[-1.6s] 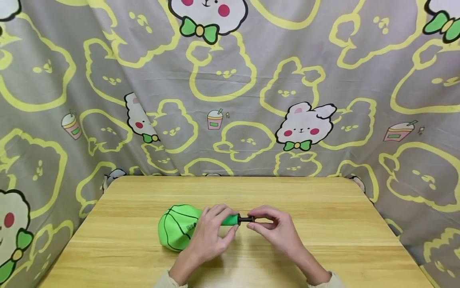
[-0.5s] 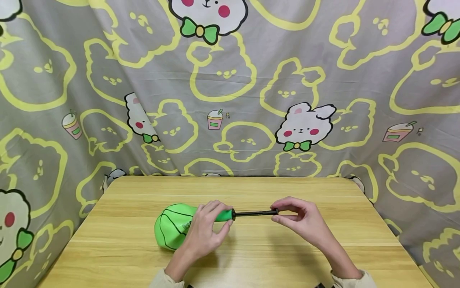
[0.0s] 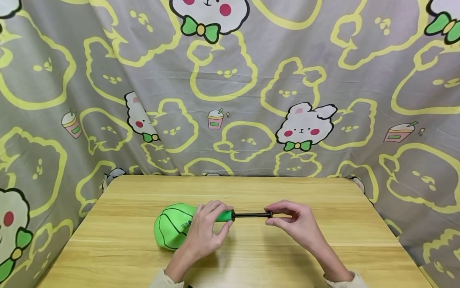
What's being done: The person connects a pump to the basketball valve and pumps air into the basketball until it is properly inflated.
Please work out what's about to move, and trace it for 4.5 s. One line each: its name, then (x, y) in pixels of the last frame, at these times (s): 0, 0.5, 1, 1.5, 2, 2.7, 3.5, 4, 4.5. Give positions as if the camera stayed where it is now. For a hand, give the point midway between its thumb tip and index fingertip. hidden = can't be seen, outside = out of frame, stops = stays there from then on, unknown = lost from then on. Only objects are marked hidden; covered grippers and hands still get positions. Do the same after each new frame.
left hand: (233, 219) (236, 222) (240, 226) (237, 223) (235, 220) (234, 220) (237, 223) stops
right hand: (268, 217) (255, 221) (246, 225) (255, 222) (269, 218) (274, 219) (254, 223) (246, 225) (250, 225)

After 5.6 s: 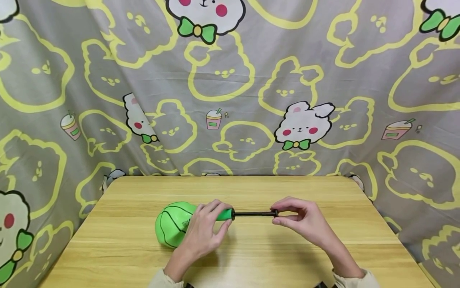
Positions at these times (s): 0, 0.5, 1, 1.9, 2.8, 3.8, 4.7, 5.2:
green and black hand pump: (226, 214) (226, 215) (228, 217) (232, 221) (226, 214) (227, 216) (232, 222) (229, 218)
left hand: (233, 217) (233, 216) (236, 219) (240, 223) (233, 217) (234, 218) (240, 225) (237, 221)
right hand: (275, 217) (272, 216) (257, 219) (248, 225) (274, 218) (265, 218) (247, 225) (254, 222)

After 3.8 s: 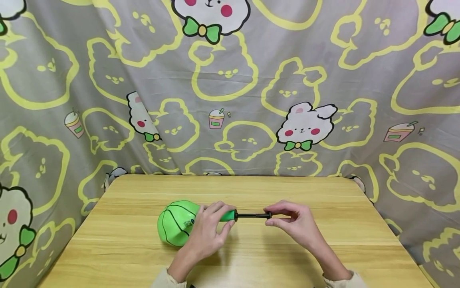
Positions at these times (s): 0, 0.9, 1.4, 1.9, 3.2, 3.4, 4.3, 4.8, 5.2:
left hand: (236, 218) (242, 225) (239, 220) (236, 216) (238, 218) (239, 220) (238, 219) stops
right hand: (268, 218) (249, 225) (256, 221) (273, 217) (261, 218) (254, 220) (260, 219) (276, 215) (277, 216)

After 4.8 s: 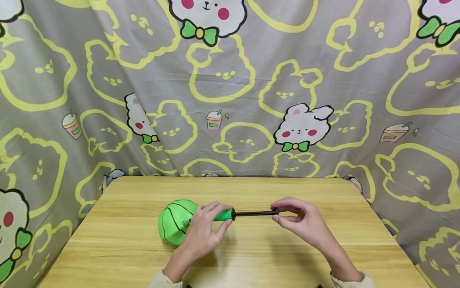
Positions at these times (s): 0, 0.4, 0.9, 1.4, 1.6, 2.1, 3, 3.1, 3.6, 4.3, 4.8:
green and black hand pump: (226, 214) (226, 215) (228, 217) (231, 221) (233, 222) (232, 219) (226, 213) (225, 214) (227, 216) (233, 222) (231, 218)
left hand: (233, 218) (234, 217) (236, 219) (240, 223) (241, 224) (240, 222) (233, 215) (233, 216) (235, 218) (243, 225) (239, 220)
right hand: (274, 215) (274, 217) (264, 219) (249, 223) (246, 224) (252, 224) (275, 217) (274, 215) (262, 220) (248, 226) (252, 223)

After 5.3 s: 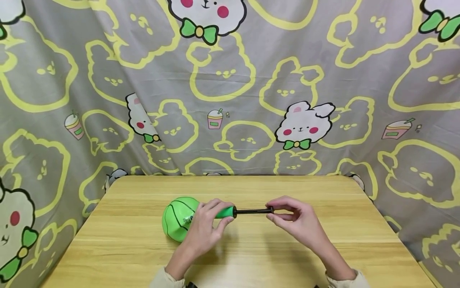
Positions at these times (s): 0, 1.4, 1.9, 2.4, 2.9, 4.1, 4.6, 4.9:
green and black hand pump: (228, 212) (231, 216) (235, 220) (232, 218) (227, 212) (229, 215) (233, 220) (234, 220)
left hand: (235, 214) (240, 218) (243, 222) (241, 220) (234, 214) (238, 217) (242, 223) (242, 223)
right hand: (269, 213) (259, 218) (249, 223) (252, 223) (268, 216) (261, 218) (250, 223) (248, 224)

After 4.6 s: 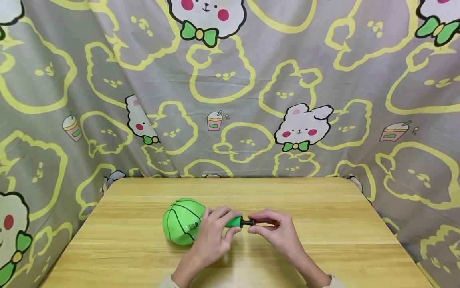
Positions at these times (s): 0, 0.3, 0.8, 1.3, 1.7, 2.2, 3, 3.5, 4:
green and black hand pump: (234, 222) (234, 222) (231, 218) (226, 214) (224, 212) (225, 214) (234, 222) (230, 217) (225, 213)
left hand: (242, 225) (242, 225) (239, 220) (233, 216) (232, 214) (233, 216) (243, 225) (238, 221) (232, 215)
right hand: (250, 225) (248, 226) (257, 223) (268, 218) (273, 217) (267, 217) (250, 226) (255, 223) (268, 217)

